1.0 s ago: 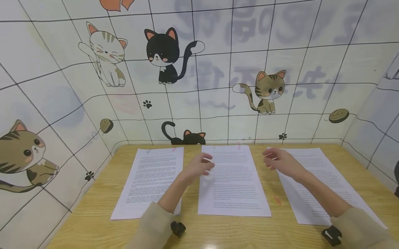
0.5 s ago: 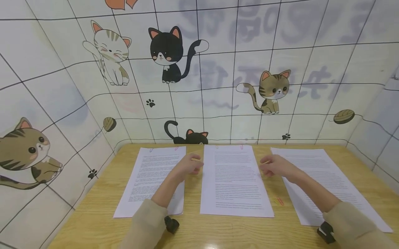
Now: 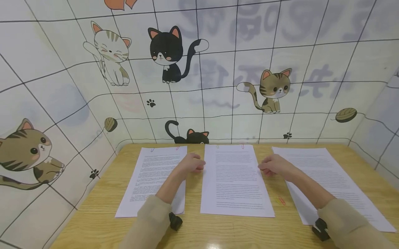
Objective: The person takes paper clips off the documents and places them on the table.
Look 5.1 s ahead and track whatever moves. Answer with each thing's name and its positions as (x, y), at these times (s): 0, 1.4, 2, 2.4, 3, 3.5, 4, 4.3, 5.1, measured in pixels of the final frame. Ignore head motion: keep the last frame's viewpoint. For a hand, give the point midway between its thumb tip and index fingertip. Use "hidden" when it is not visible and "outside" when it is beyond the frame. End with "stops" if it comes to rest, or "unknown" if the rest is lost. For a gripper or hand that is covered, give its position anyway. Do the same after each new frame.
white printed document: (234, 178) (235, 180) (235, 176) (233, 174) (229, 174) (224, 176) (221, 178) (220, 181) (221, 187)
pink paper clip: (243, 147) (246, 141) (249, 131) (247, 128) (246, 125) (245, 129) (246, 131) (251, 138) (259, 148)
yellow paper clip: (218, 147) (219, 145) (216, 133) (212, 130) (209, 127) (206, 129) (205, 131) (208, 135) (216, 141)
left hand: (205, 161) (208, 166) (209, 163) (208, 162) (203, 160) (198, 162) (196, 161) (196, 164) (200, 165)
right hand: (262, 169) (262, 167) (264, 160) (264, 158) (261, 157) (256, 161) (258, 154) (262, 147) (265, 147)

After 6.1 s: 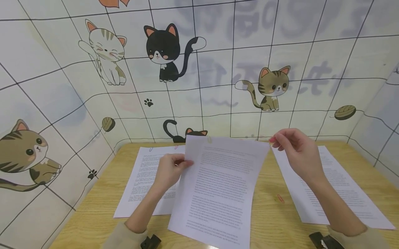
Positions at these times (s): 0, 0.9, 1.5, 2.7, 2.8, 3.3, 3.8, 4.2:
white printed document: (216, 188) (215, 178) (216, 173) stops
pink paper clip: (272, 140) (273, 158) (276, 174) (276, 189) stops
yellow paper clip: (209, 140) (197, 131) (194, 128) (196, 127) (196, 127) (197, 127) (198, 128) (199, 129)
left hand: (194, 164) (189, 158) stops
right hand: (278, 138) (276, 153) (277, 172) (279, 185) (279, 183) (279, 165) (274, 152) (268, 147)

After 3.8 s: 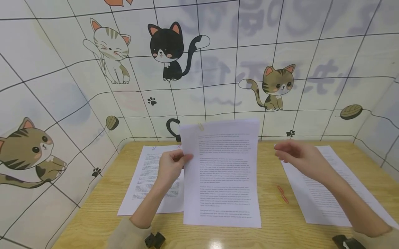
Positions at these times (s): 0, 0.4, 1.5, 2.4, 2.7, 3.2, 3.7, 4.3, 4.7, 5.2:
white printed document: (221, 172) (221, 173) (222, 179) (224, 188) (224, 188) (225, 190) (225, 189) (223, 187) (223, 185) (222, 180)
yellow paper clip: (201, 127) (203, 128) (217, 136) (230, 145) (230, 146) (230, 144) (245, 133) (253, 139) (262, 146) (276, 155)
left hand: (195, 157) (195, 157) (200, 160) (206, 164) (206, 164) (207, 165) (205, 164) (203, 161) (200, 160) (197, 158)
right hand: (278, 151) (272, 147) (247, 138) (234, 144) (234, 145) (238, 142) (252, 134) (258, 138) (266, 144) (277, 154)

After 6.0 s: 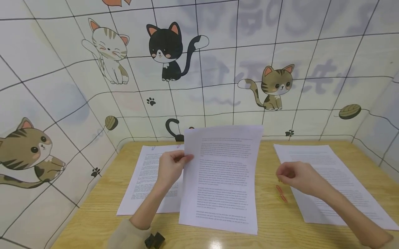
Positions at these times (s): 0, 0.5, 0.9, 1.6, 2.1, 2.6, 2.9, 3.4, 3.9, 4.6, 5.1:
white printed document: (219, 177) (220, 177) (219, 177) (219, 177) (220, 177) (221, 176) (222, 176) (229, 168) (231, 164) (231, 167) (228, 169)
yellow paper clip: (278, 180) (275, 186) (274, 188) stops
left hand: (195, 157) (195, 157) (195, 157) (194, 157) (194, 157) (195, 156) (196, 156) (199, 159) (201, 160) (204, 157) (204, 157)
right hand: (280, 179) (278, 185) (277, 187) (277, 172) (273, 161) (259, 164) (258, 171) (263, 163) (263, 156) (260, 156) (257, 158)

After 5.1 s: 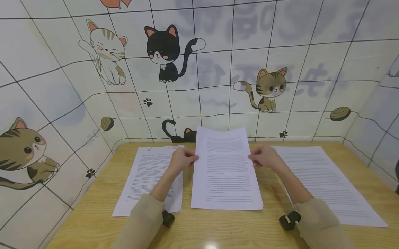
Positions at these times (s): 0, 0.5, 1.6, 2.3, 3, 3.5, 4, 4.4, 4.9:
left hand: (200, 158) (201, 163) (199, 165) (191, 162) (167, 162) (155, 164) (144, 166) (137, 167) (134, 171)
right hand: (252, 158) (252, 164) (253, 169) (246, 159) (228, 158) (215, 157) (200, 162) (190, 166) (185, 170)

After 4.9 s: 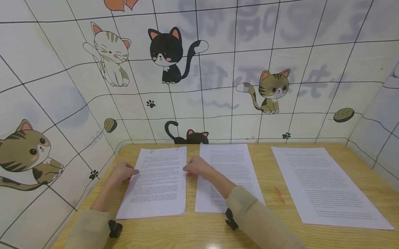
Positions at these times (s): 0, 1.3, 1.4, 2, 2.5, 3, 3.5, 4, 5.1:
white printed document: (157, 180) (158, 179) (158, 178) (165, 179) (176, 180) (193, 180) (211, 180) (222, 175) (225, 174)
left hand: (136, 172) (137, 167) (138, 166) (146, 165) (156, 167) (171, 169) (186, 171) (197, 163) (202, 161)
right hand: (188, 171) (190, 168) (190, 169) (197, 166) (208, 167) (226, 167) (243, 167) (253, 161) (264, 139)

